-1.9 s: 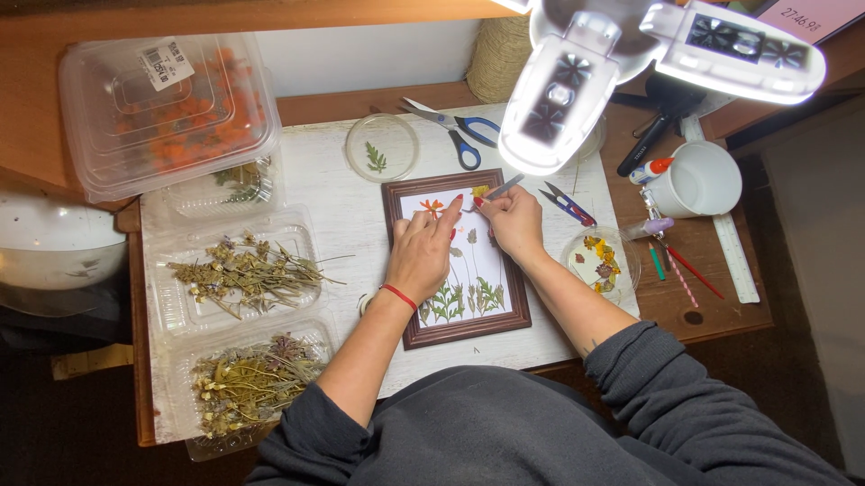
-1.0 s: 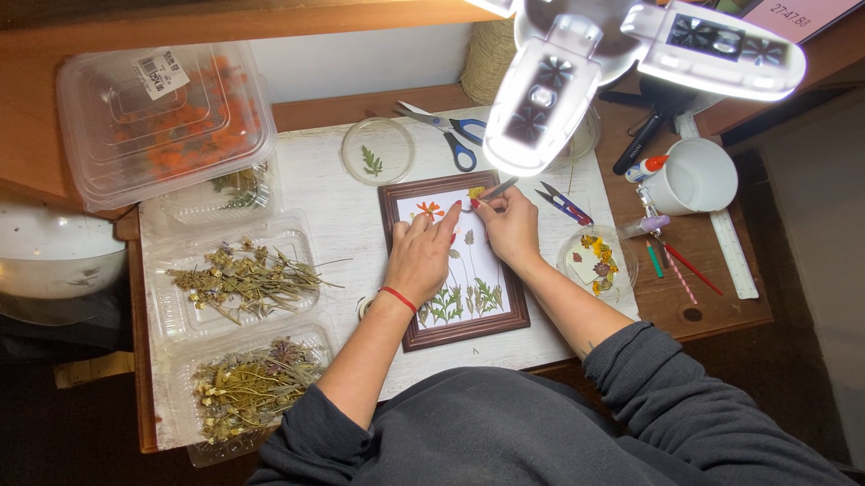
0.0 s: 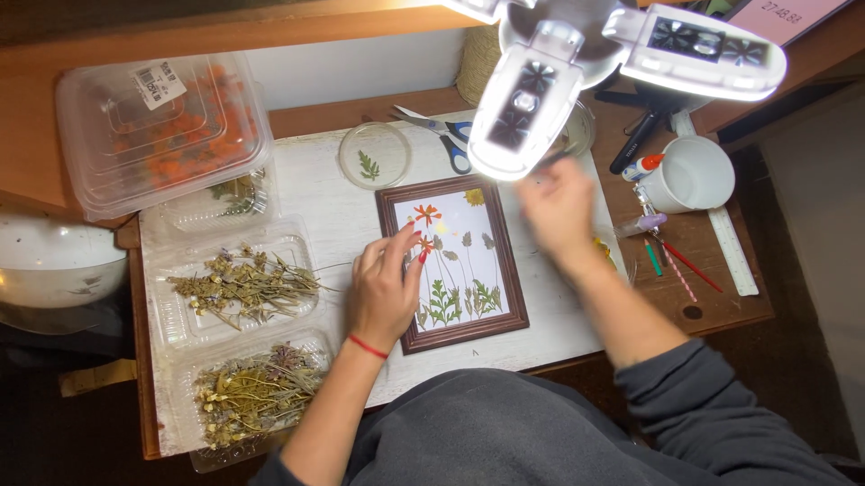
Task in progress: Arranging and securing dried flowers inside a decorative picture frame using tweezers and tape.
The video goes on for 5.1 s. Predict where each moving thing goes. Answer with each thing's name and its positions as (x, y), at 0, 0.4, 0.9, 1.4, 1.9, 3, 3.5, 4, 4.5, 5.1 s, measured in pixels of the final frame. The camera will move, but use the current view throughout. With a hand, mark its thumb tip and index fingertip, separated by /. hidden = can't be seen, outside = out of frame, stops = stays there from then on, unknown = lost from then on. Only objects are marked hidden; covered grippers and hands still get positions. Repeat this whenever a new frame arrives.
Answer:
metal tweezers: (547, 162) (580, 110) (603, 104) (542, 201) (526, 221) (540, 222) stops
left hand: (420, 257)/(412, 227) (384, 313)/(365, 284) (377, 315)/(355, 284) (402, 315)/(396, 294) (453, 303)/(462, 292) (485, 298)/(474, 284) (483, 292)/(475, 286) (469, 291)/(461, 286) (482, 296)/(473, 288) (480, 286)/(474, 287)
right hand: (515, 179)/(525, 172) (586, 117)/(596, 117) (583, 126)/(587, 121) (517, 215)/(518, 210) (503, 235)/(503, 228) (519, 230)/(520, 225) stops

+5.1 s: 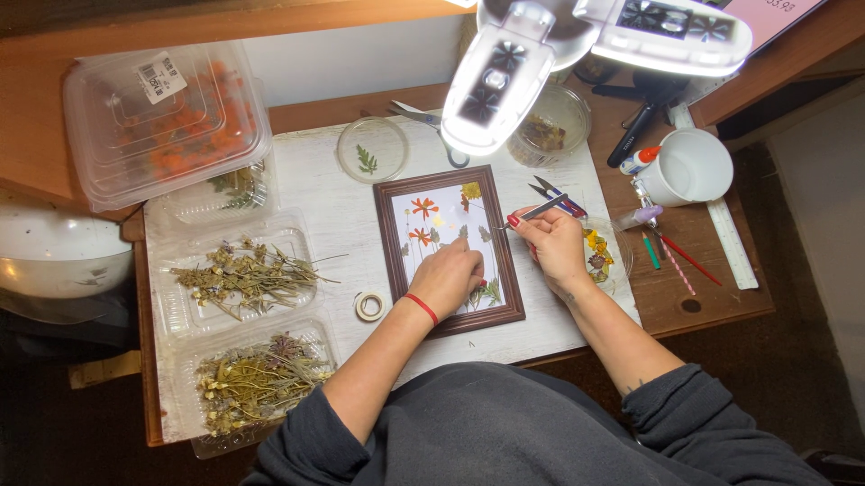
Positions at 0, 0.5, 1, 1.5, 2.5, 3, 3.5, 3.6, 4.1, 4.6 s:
metal tweezers: (537, 211) (534, 211) (531, 210) (525, 210) stops
green fern-like pressed leaf: (487, 293) (486, 293) (484, 304) (454, 337) stops
left hand: (477, 276)/(471, 277) (473, 281)/(468, 285) (473, 294)/(466, 298) (449, 325)/(442, 324) (479, 270)/(486, 269) (477, 273)/(485, 271) (480, 275)/(487, 273) (480, 275)/(487, 273) (475, 271)/(480, 275) (433, 236)/(438, 224)
right hand: (515, 222)/(515, 217) (515, 222)/(514, 217) (507, 221)/(508, 217) (504, 220)/(503, 214) (494, 219)/(495, 215) (492, 223)/(493, 217) (491, 223)/(492, 218) (492, 225)/(493, 218) (496, 226)/(497, 219) (499, 223)/(502, 221)

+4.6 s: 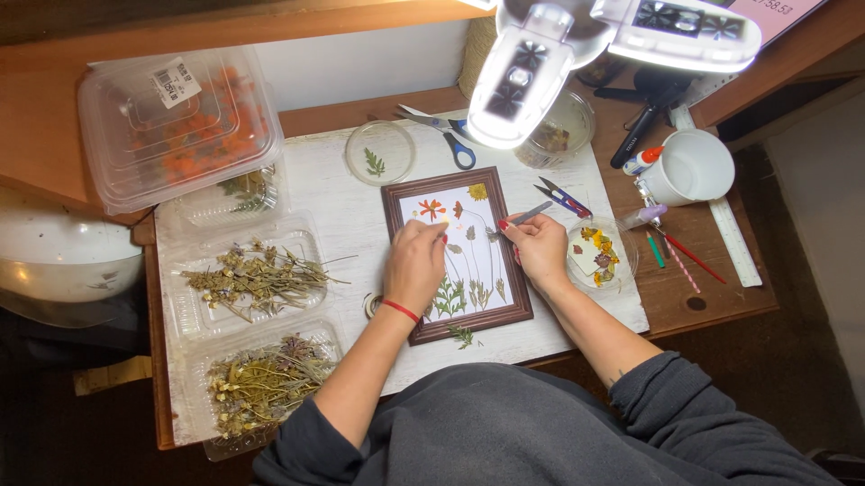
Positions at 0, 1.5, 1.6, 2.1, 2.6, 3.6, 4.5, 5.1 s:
metal tweezers: (526, 216) (521, 218) (521, 218) (521, 217) (516, 203) (482, 221) (486, 213) (457, 224)
left hand: (440, 239)/(444, 227) (454, 239)/(456, 206) (453, 241)/(457, 206) (454, 239)/(457, 206) (452, 240)/(455, 211) (452, 240)/(457, 210) (425, 236)/(424, 202) (371, 323)/(363, 290)
right hand: (504, 225)/(506, 223) (502, 226)/(504, 224) (502, 227)/(504, 224) (502, 228)/(504, 224) (508, 214)/(505, 215) (486, 239)/(491, 234) (486, 228)/(494, 226) (462, 240)/(470, 233)

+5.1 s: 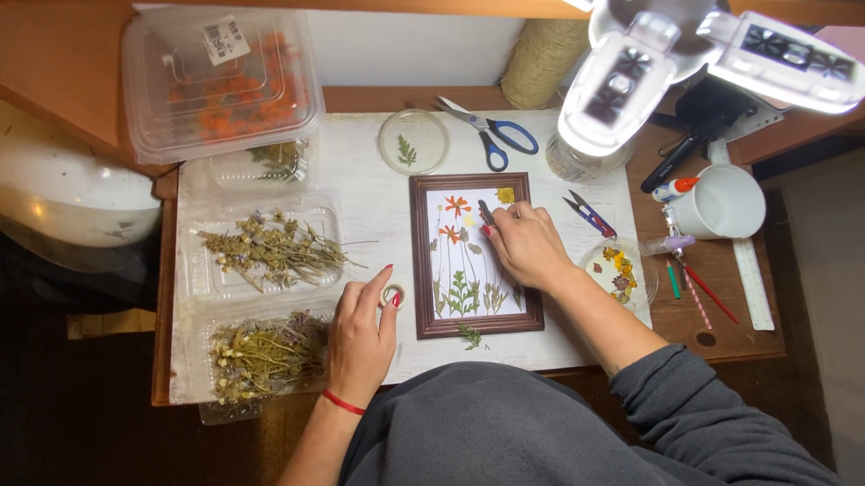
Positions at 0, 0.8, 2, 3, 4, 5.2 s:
metal tweezers: (487, 216) (487, 214) (550, 266) (480, 219) (525, 308) (557, 269)
green fern-like pressed leaf: (469, 335) (469, 335) (469, 335) (469, 335) (469, 335) (512, 283)
left hand: (391, 302)/(387, 269) (408, 328)/(402, 297) (443, 335)/(445, 316) (429, 338)/(427, 312) (432, 348)/(436, 330) (493, 319)/(490, 301)
right hand: (489, 233)/(498, 227) (488, 232)/(495, 227) (535, 281)/(533, 276) (483, 235)/(488, 220) (515, 318)/(509, 316) (541, 277)/(541, 273)

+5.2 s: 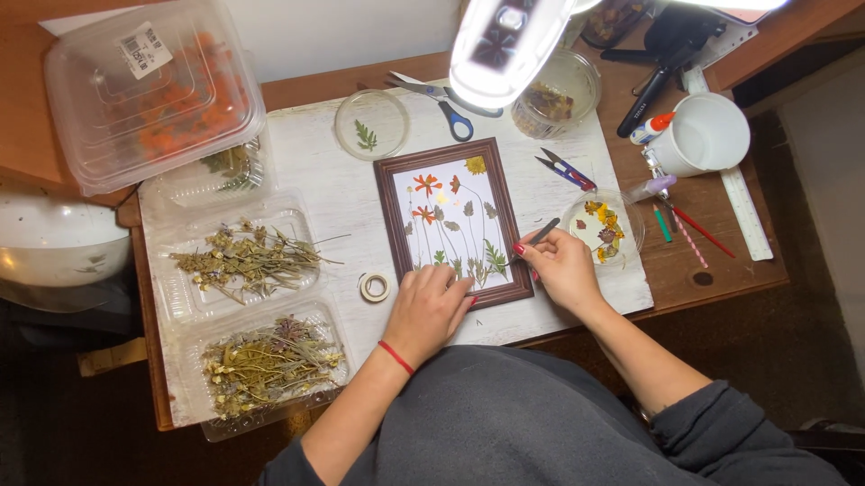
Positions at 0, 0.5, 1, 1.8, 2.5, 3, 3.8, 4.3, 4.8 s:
left hand: (472, 300)/(467, 282) (482, 280)/(478, 254) (474, 293)/(479, 281) (468, 275)/(483, 252) (485, 289)/(489, 253) (488, 292)/(488, 253) (446, 282)/(434, 245) (373, 310)/(367, 294) (369, 308)/(368, 296)
right hand: (521, 250)/(521, 245) (527, 240)/(531, 235) (518, 252)/(531, 240) (516, 258)/(530, 248) (517, 262)/(531, 249) (518, 262)/(532, 250) (531, 253)/(542, 244) (531, 237)/(541, 228) (528, 243)/(538, 234)

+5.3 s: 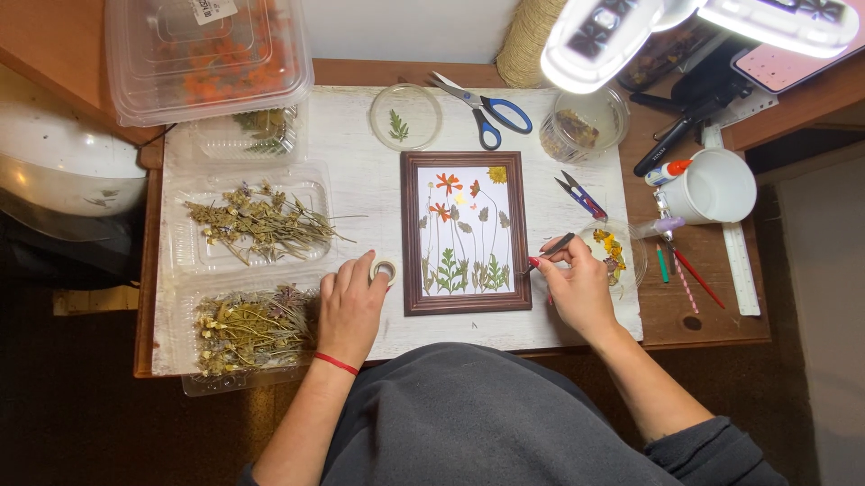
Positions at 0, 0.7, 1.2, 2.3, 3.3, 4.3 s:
metal tweezers: (551, 251) (543, 242) (528, 234) (541, 254) (549, 256) (527, 246)
left hand: (381, 287)/(381, 278) (391, 296)/(379, 281) (386, 297)/(382, 265) (498, 303)/(524, 291) (491, 285)/(489, 260) (464, 308)/(476, 297)
right hand: (541, 262)/(546, 251) (533, 253)/(538, 246) (519, 244)/(525, 237) (549, 250)/(545, 248) (536, 259)/(538, 252) (516, 255)/(522, 250)

